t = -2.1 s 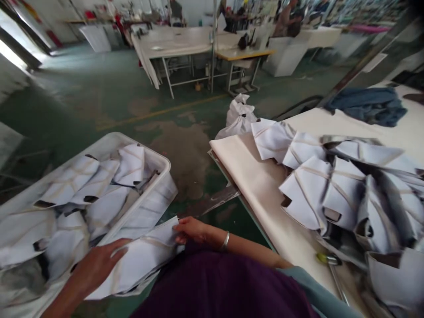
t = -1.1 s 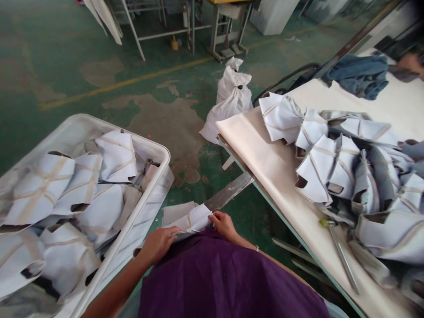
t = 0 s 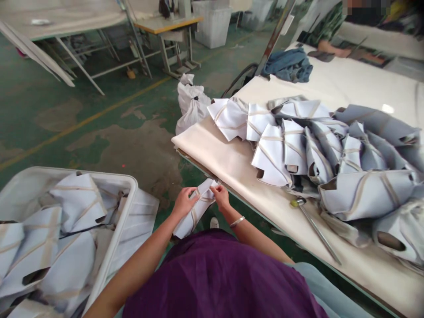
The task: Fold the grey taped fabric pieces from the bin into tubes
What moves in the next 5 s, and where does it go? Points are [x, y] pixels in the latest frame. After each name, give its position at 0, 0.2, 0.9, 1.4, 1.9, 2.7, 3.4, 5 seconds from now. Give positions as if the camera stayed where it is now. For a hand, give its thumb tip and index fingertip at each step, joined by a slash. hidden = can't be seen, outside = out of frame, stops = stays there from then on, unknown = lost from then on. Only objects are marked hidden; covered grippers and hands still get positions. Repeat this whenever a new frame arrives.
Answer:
left hand: [197, 196]/[196, 190] [208, 188]/[205, 189] [212, 182]/[206, 180] [207, 189]/[204, 187] [205, 190]/[203, 186] [200, 199]/[201, 189] [193, 206]/[193, 193] unknown
right hand: [210, 186]/[215, 191] [211, 186]/[215, 191] [211, 187]/[215, 190] [207, 196]/[201, 192] [205, 204]/[196, 203] [199, 211]/[191, 209] [204, 215]/[192, 210] unknown

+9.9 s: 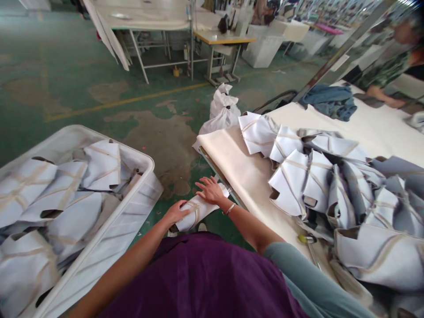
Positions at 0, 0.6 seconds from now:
grey taped fabric piece: [199, 208] [205, 201]
left hand: [190, 211]/[189, 202] [206, 194]/[204, 194]
right hand: [198, 192]/[197, 183] [204, 181]/[201, 178]

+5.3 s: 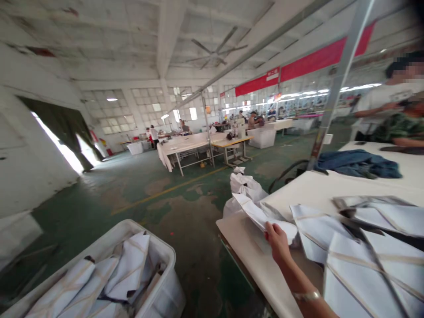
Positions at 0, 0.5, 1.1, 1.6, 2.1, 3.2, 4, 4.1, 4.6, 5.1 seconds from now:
grey taped fabric piece: [265, 217] outside outside outside outside outside outside stops

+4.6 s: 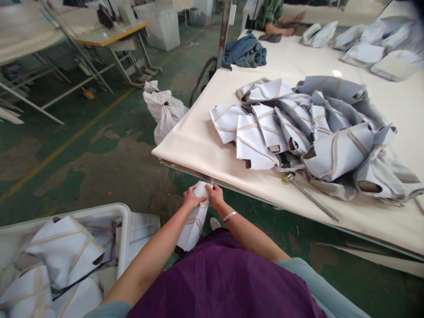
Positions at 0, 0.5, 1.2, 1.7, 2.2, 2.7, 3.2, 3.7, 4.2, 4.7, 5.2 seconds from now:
right hand: [207, 186]/[208, 188] [207, 200]/[207, 195] [208, 208]/[200, 211] [207, 208]/[200, 212] [207, 213]/[198, 213] [210, 214]/[200, 218] [211, 213]/[202, 216] [210, 212]/[201, 213] [209, 212]/[198, 213] [204, 219]/[195, 219] [204, 225]/[195, 227]

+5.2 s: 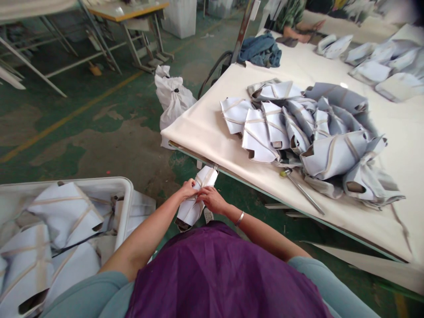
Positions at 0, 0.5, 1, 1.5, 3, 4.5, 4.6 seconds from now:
right hand: [205, 200]/[196, 201] [208, 204]/[198, 201] [208, 206]/[199, 202] [196, 180]/[193, 174] [182, 181]/[184, 179] [182, 185]/[178, 178] [181, 188]/[179, 181]

